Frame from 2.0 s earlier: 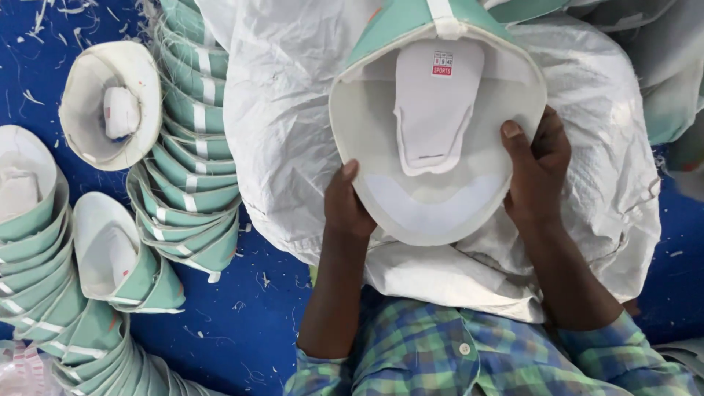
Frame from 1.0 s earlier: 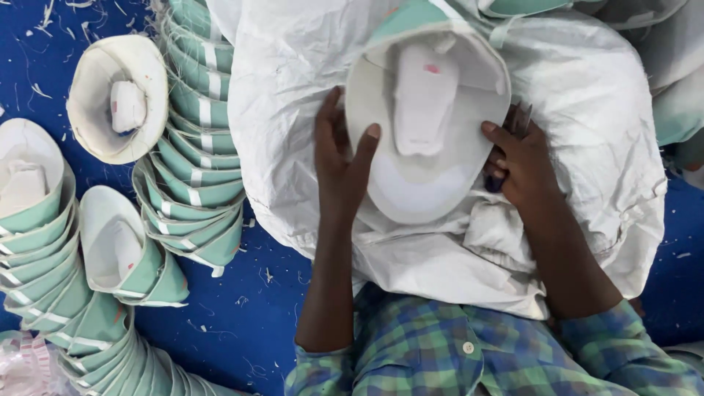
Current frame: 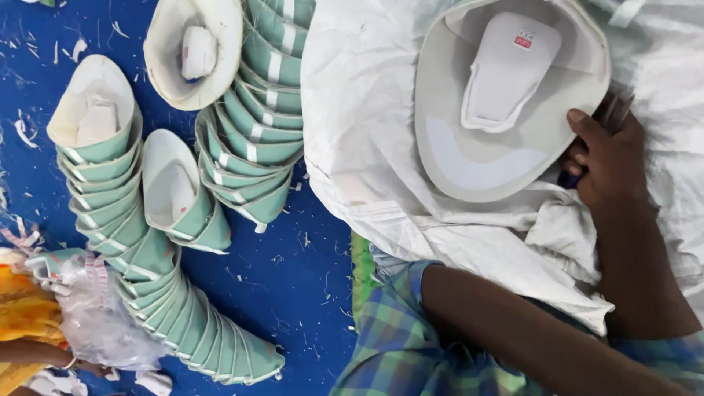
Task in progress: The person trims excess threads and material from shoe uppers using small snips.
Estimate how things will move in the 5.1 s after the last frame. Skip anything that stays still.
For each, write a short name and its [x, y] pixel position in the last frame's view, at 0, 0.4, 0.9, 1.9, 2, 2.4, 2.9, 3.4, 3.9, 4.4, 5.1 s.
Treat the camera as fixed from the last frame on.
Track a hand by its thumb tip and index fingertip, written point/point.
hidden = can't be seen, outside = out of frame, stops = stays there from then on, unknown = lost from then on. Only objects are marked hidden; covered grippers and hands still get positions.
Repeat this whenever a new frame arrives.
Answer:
mint and white shoe upper: [510, 90] [511, 90] [518, 83] [503, 40] [492, 38] [509, 49] [506, 84] [538, 65] [553, 67] [509, 69] hidden
small dark thread snips: [603, 126] [603, 127] [611, 125] [651, 110] [648, 119] [581, 130] [584, 121] [608, 77] [614, 94] [698, 102] outside
left hand: [589, 302]/[596, 287] [596, 280]/[608, 261] [622, 208]/[643, 182] [444, 106]/[440, 74] [436, 107]/[437, 77] [433, 89]/[470, 71] [446, 122]/[454, 102] [479, 153]/[484, 96] [493, 162]/[504, 96] [445, 135]/[448, 112] [421, 62]/[433, 21]
right hand: [571, 115]/[586, 107] [572, 114]/[582, 106] [581, 112]/[591, 104] [620, 84]/[648, 56] [608, 92]/[631, 62] [540, 133]/[546, 84] [532, 130]/[543, 86] [553, 84]/[595, 50] [562, 96]/[596, 75] [690, 82]/outside unknown

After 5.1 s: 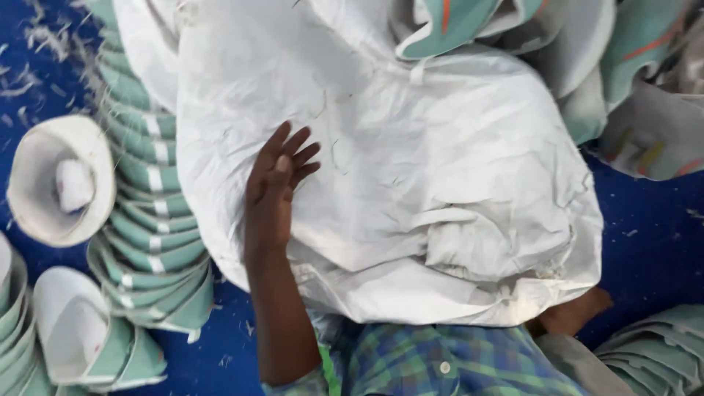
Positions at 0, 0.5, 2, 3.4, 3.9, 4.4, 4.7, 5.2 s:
small dark thread snips: [589, 102] [692, 73] hidden [418, 119] [398, 60] [368, 60] [375, 58] [406, 53]
mint and white shoe upper: hidden hidden [423, 17] [307, 56] [310, 62] [300, 98] [307, 100] [310, 106]
left hand: [281, 156]/[283, 124] [293, 163]/[292, 133] [361, 130]/[360, 96] [275, 141]/[307, 126] [300, 173]/[291, 132] [306, 170]/[294, 137] [307, 173]/[295, 144] [297, 176]/[297, 150]

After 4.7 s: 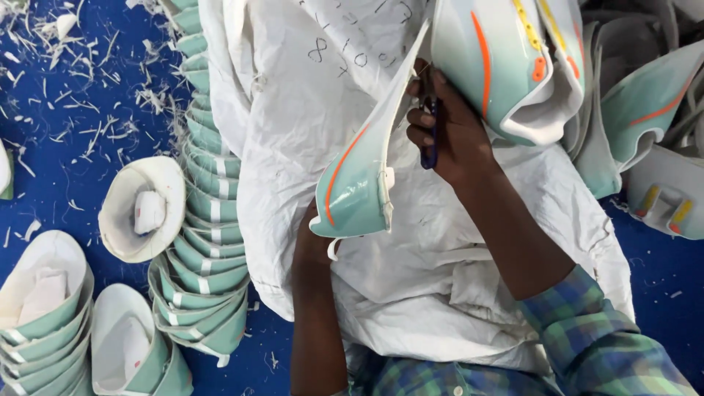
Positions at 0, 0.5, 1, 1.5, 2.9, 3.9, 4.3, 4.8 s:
small dark thread snips: [429, 119] [455, 117] [447, 167] hidden [451, 157] [507, 214] [423, 233] [418, 238]
mint and white shoe upper: [366, 148] [367, 153] [351, 123] [349, 135] [333, 175] [405, 207] stops
left hand: [359, 209]/[351, 183] [350, 210]/[351, 189] [334, 216]/[356, 185] [329, 203]/[364, 201] [305, 222]/[336, 211] [363, 198]/[361, 169] [402, 229]/[402, 211] [397, 233]/[399, 233]
right hand: [441, 75]/[418, 68] [468, 70]/[448, 57] [441, 156]/[438, 138] [436, 107]/[416, 100] [441, 114]/[426, 101] [477, 233]/[494, 194] [421, 243]/[418, 220] [419, 249]/[413, 230]

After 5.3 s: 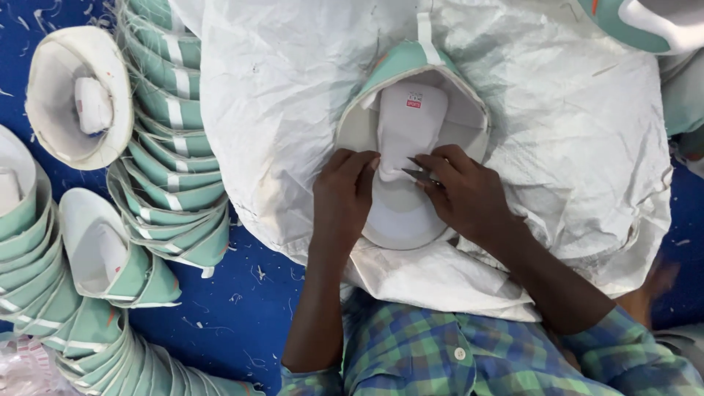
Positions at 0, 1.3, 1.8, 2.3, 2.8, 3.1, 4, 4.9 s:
small dark thread snips: [425, 175] [518, 130] [518, 121] [503, 136] [431, 148] [374, 132] [441, 237] [496, 151]
mint and white shoe upper: [412, 143] [411, 140] [416, 164] [407, 176] [399, 165] [421, 167] [415, 147] [405, 171]
left hand: [375, 161]/[376, 155] [179, 182]/[152, 169] [337, 171]/[332, 131] [341, 132]/[333, 127] [331, 123]/[327, 134] [350, 125]/[344, 136] [330, 163]/[356, 130] [358, 146]/[306, 116]
right hand: [421, 186]/[418, 162] [474, 139]/[507, 90] [491, 128]/[497, 93] [479, 137]/[484, 109] [411, 154]/[409, 112] [373, 146]/[380, 123] [427, 257]/[412, 217] [462, 170]/[479, 122]

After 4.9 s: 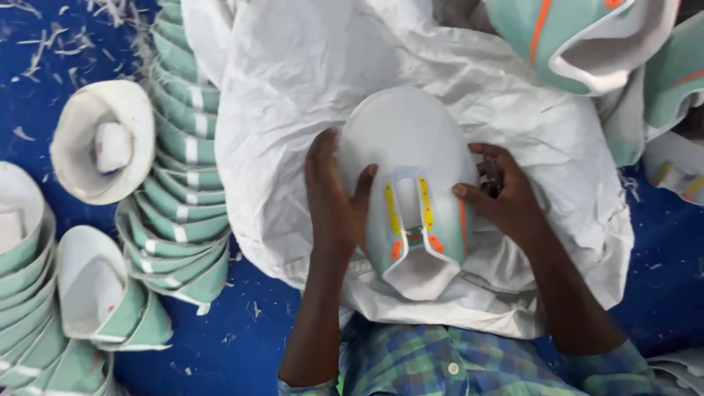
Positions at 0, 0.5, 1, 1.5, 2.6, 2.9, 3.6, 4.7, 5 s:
small dark thread snips: [489, 176] [499, 186] [459, 175] [427, 171] [444, 172] [425, 164] [509, 169] [453, 207] [445, 201]
mint and white shoe upper: [409, 189] [417, 194] [405, 193] [403, 193] [420, 187] [423, 184] [419, 177] stops
left hand: [373, 158]/[329, 131] [435, 168]/[406, 163] [406, 147]/[397, 151] [409, 149]/[399, 154] [415, 161]/[406, 159] [406, 151]/[399, 153] [198, 171]/[151, 165] [314, 157]/[276, 129] [385, 188]/[357, 153]
right hand: [459, 191]/[474, 151] [460, 194]/[479, 156] [449, 179]/[450, 149] [423, 178]/[428, 163] [437, 176]/[444, 164] [424, 172]/[430, 162] [478, 169]/[496, 139] [435, 217]/[438, 178] [426, 206]/[424, 180]

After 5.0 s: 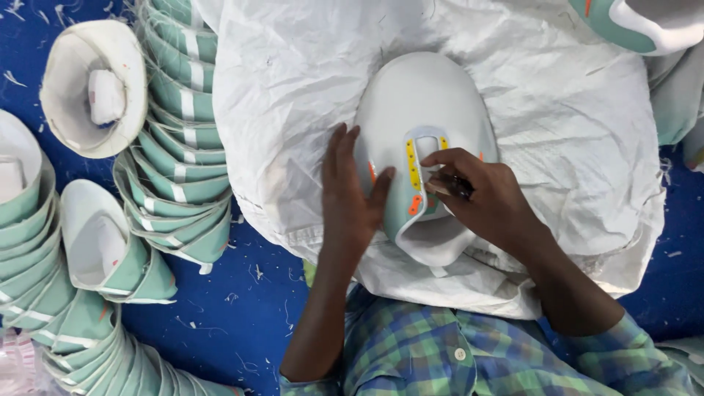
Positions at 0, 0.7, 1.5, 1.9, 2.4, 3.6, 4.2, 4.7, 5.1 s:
small dark thread snips: [451, 184] [486, 168] [474, 185] [473, 183] [556, 143] [503, 165] [492, 165] [481, 163] [479, 161]
mint and white shoe upper: [426, 157] [381, 128] [387, 130] [391, 130] [376, 122] [376, 149] [364, 135] [371, 136] [373, 137]
left hand: [385, 169]/[354, 130] [368, 188]/[351, 150] [370, 188]/[354, 150] [380, 188]/[364, 152] [363, 189]/[341, 150] [377, 201]/[386, 164] [383, 187]/[358, 151] [390, 193]/[365, 153] [393, 193]/[367, 152]
right hand: [430, 189]/[428, 160] [475, 183]/[467, 144] [446, 190]/[451, 177] [445, 183]/[456, 157] [508, 140]/[531, 122] [469, 174]/[462, 164] [462, 173]/[467, 138] [454, 171]/[463, 145] [454, 169]/[466, 150]

